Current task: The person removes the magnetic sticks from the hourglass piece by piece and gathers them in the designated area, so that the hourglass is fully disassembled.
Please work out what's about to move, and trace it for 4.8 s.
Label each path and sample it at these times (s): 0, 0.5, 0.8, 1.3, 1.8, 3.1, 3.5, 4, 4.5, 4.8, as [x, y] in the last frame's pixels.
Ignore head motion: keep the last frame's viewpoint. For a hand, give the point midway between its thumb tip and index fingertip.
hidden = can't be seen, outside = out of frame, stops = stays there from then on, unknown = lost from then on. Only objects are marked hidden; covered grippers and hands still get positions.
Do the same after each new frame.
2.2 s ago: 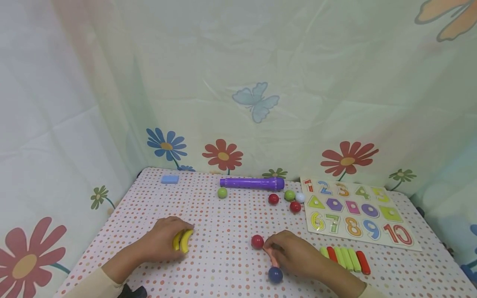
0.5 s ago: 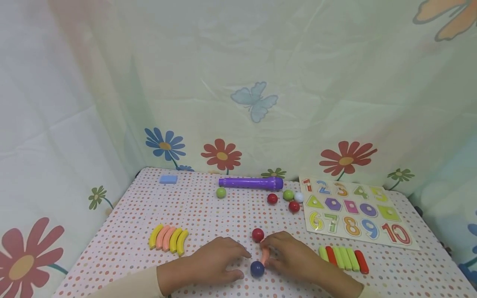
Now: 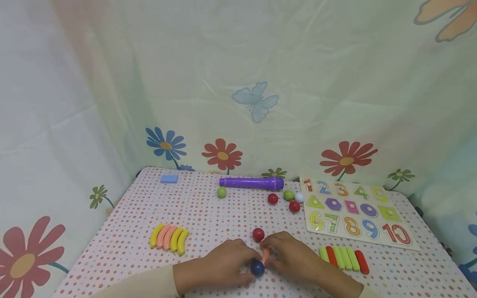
dark blue magnetic ball: [257, 268] [257, 267] [256, 267] [253, 265] [241, 240] [212, 194] stops
left hand: [269, 271] [270, 273] [269, 271] [266, 269] [253, 241] [224, 194] [223, 190] stops

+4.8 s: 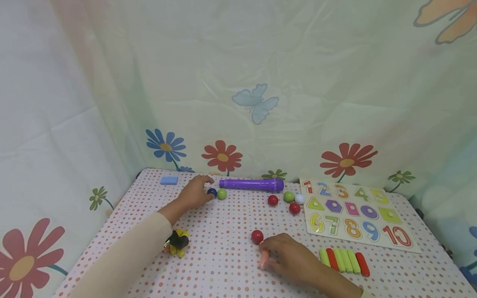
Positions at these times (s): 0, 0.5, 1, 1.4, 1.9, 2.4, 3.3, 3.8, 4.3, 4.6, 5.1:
red magnetic ball: [257, 237] [257, 237] [257, 237] [257, 237] [256, 237] [243, 212] [206, 188] [200, 189] stops
left hand: [224, 189] [247, 210] [266, 235] [269, 237] [268, 235] [254, 213] [217, 188] [211, 189] [211, 190] [210, 188] [232, 201]

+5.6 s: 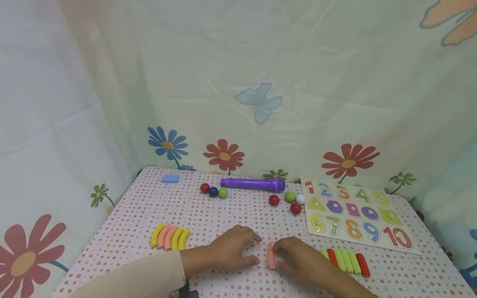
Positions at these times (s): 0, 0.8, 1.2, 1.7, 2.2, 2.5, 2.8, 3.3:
pink curved magnetic stick: [271, 255] [277, 258] [277, 258] [261, 251] [237, 242] [227, 240] [219, 240] hidden
left hand: [271, 251] [290, 261] [293, 260] [276, 250] [252, 242] [242, 240] [233, 239] unknown
right hand: [283, 261] [299, 256] [300, 254] [300, 254] [298, 255] stops

